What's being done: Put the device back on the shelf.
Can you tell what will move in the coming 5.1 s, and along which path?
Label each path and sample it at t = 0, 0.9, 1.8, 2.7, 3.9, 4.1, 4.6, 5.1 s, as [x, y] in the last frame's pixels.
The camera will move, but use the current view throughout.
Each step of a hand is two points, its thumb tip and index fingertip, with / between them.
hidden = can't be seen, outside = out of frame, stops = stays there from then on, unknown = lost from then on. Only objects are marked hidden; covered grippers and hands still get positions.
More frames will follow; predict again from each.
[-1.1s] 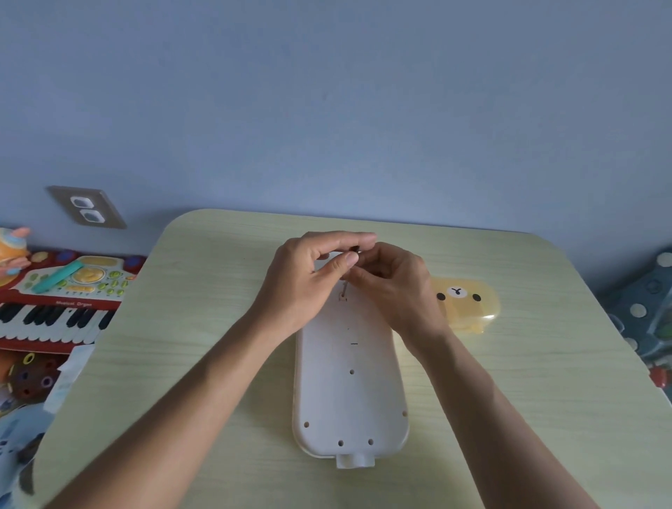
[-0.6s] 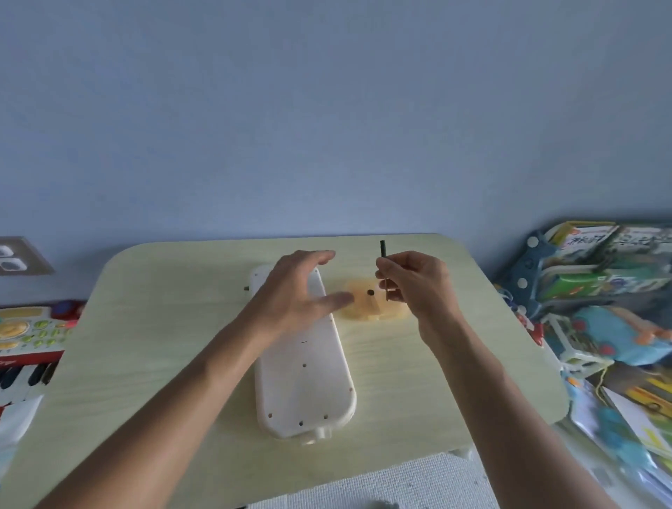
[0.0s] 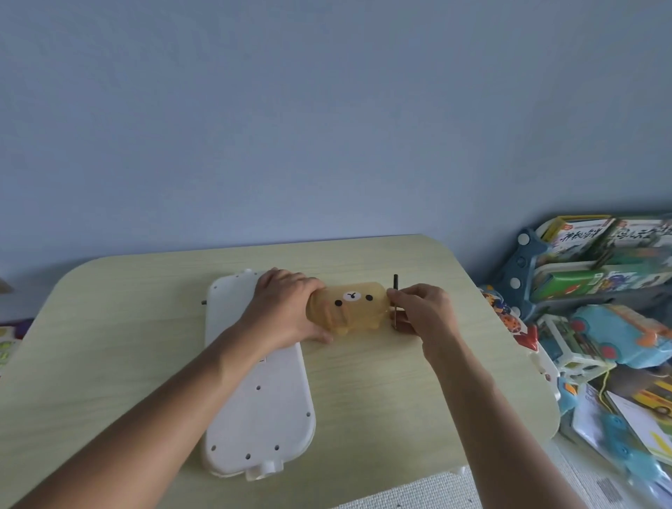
yellow bear-face plastic case: [352, 309] outside hidden hidden hidden hidden hidden outside
small black-handled screwdriver: [396, 298] outside hidden hidden hidden hidden outside outside
left hand: [338, 342]/[326, 287] [595, 78]/outside unknown
right hand: [390, 292]/[393, 301] outside unknown

